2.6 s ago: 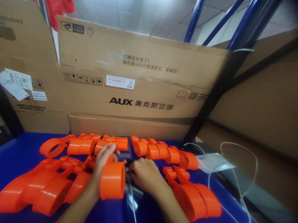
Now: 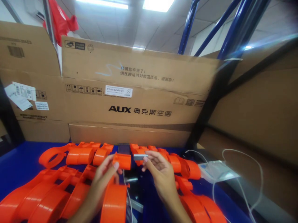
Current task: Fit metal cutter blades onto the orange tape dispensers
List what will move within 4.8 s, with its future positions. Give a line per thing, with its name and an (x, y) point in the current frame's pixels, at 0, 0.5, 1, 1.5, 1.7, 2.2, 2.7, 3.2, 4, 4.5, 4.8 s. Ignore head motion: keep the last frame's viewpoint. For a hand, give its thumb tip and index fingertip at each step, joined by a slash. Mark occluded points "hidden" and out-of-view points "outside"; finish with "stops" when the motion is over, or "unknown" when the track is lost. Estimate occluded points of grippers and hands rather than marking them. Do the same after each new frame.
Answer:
orange tape dispenser: (115, 192) (129, 200) (119, 197) (117, 195) (117, 193) (118, 194) (123, 197) (120, 194) (124, 198) (122, 196) (124, 197)
metal cutter blade: (141, 157) (143, 163) (135, 160) (138, 160) (137, 160) (137, 160) (134, 161) (131, 157) (126, 159) stops
left hand: (118, 160)/(119, 157) (130, 173)/(131, 168) (123, 165)/(123, 159) (120, 163)/(121, 158) (119, 162)/(120, 156) (119, 162)/(119, 156) (123, 168)/(122, 158) (120, 164)/(118, 153) (124, 167)/(121, 154) (122, 164)/(121, 154) (123, 167)/(120, 154)
right hand: (145, 157)/(146, 152) (147, 157)/(149, 153) (142, 159)/(142, 155) (143, 158)/(144, 155) (143, 159)/(143, 156) (143, 159)/(143, 158) (139, 161)/(139, 160) (140, 161)/(138, 158) (139, 163)/(135, 162) (139, 174)/(137, 172) (139, 174)/(137, 173)

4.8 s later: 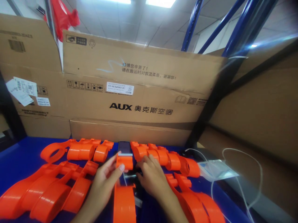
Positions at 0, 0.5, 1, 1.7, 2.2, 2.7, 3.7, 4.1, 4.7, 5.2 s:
orange tape dispenser: (124, 192) (126, 194) (127, 196) (115, 192) (113, 193) (115, 193) (114, 193) (115, 193) (116, 193) (124, 196)
metal cutter blade: (125, 155) (124, 157) (127, 158) (120, 153) (119, 153) (121, 154) (120, 153) (121, 154) (122, 155) (127, 161)
black plastic roller: (136, 170) (136, 157) (129, 163) (119, 158) (119, 158) (120, 159) (120, 159) (121, 159) (121, 160) (127, 166)
left hand: (124, 163)/(121, 151) (126, 168)/(123, 152) (127, 170)/(125, 156) (120, 163)/(120, 155) (118, 162)/(118, 155) (121, 163)/(120, 155) (119, 162)/(119, 155) (120, 163)/(117, 153) (122, 164)/(120, 153) (129, 172)/(126, 159)
right hand: (139, 171)/(137, 170) (141, 161)/(141, 157) (138, 167)/(135, 160) (139, 163)/(136, 161) (142, 172)/(143, 169) (141, 174)/(139, 172) (139, 172)/(137, 166) (138, 169)/(139, 169) (146, 160)/(142, 163) (140, 156)/(145, 155)

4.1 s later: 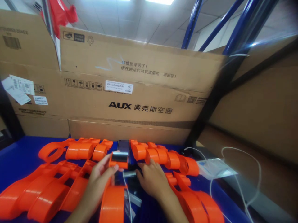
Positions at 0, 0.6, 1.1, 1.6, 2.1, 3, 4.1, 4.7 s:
orange tape dispenser: (114, 193) (114, 193) (123, 195) (120, 193) (120, 193) (120, 192) (120, 191) (118, 195)
metal cutter blade: (120, 153) (121, 154) (126, 160) (123, 158) (122, 158) (121, 157) (120, 156) hidden
black plastic roller: (120, 159) (120, 159) (126, 166) (123, 163) (122, 164) (121, 163) (120, 162) (125, 164)
blue plastic piece: hidden hidden (139, 161) (139, 161) (139, 160) (133, 162) (137, 172) (135, 172)
left hand: (119, 162)/(116, 152) (121, 163)/(119, 152) (128, 171)/(125, 158) (125, 165)/(123, 158) (125, 165)/(124, 160) (123, 164)/(123, 159) (123, 164)/(121, 157) (127, 170)/(121, 151)
right hand: (137, 168)/(138, 167) (145, 159)/(142, 162) (139, 155)/(144, 154) (135, 162)/(140, 156) (137, 160)/(136, 157) (134, 165)/(135, 164) (134, 168)/(131, 172) (139, 165)/(134, 155)

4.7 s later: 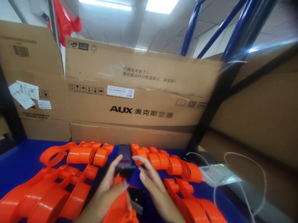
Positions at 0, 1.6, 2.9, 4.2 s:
orange tape dispenser: (119, 201) hidden (133, 197) (121, 172)
blue plastic piece: (136, 178) hidden (121, 178) (131, 180)
right hand: (141, 171)/(136, 160) (155, 182)/(151, 180) (139, 180)/(135, 163) (128, 191)/(131, 162)

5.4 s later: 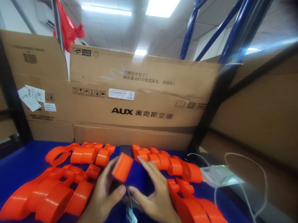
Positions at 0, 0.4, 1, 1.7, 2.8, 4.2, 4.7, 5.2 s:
orange tape dispenser: (122, 168) (132, 174) (120, 159) (113, 150) (109, 152) stops
orange tape dispenser: (104, 156) (104, 156) (104, 156) hidden hidden hidden (117, 180) (116, 180)
blue plastic piece: (137, 176) (145, 159) hidden hidden hidden hidden hidden hidden
left hand: (123, 182)/(119, 156) (134, 196)/(131, 166) unknown
right hand: (133, 183)/(139, 157) (151, 164)/(137, 162) (148, 158)/(138, 159) (151, 158)/(138, 163) (151, 157)/(140, 161) (140, 161)/(137, 163) (136, 202)/(138, 198) (139, 182)/(138, 185)

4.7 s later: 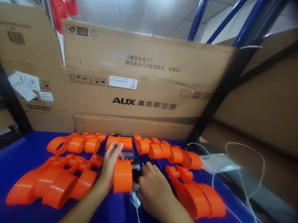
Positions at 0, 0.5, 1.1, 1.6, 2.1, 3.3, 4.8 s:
orange tape dispenser: (123, 169) (122, 169) (125, 174) (127, 176) (126, 177) (130, 180) (128, 176)
metal cutter blade: hidden hidden (143, 148) (147, 143) (144, 146) (134, 145) (127, 142)
left hand: (121, 144)/(120, 149) (121, 143)/(120, 146) (125, 147)/(125, 145) (127, 149)/(126, 142) (127, 150)/(128, 145) (129, 152)/(129, 145) (125, 149)/(124, 145)
right hand: (140, 188)/(141, 184) (143, 170)/(141, 173) (146, 142)/(145, 137) (150, 144)/(150, 139) (147, 145)/(147, 142) (143, 149)/(141, 146) (147, 150)/(145, 145)

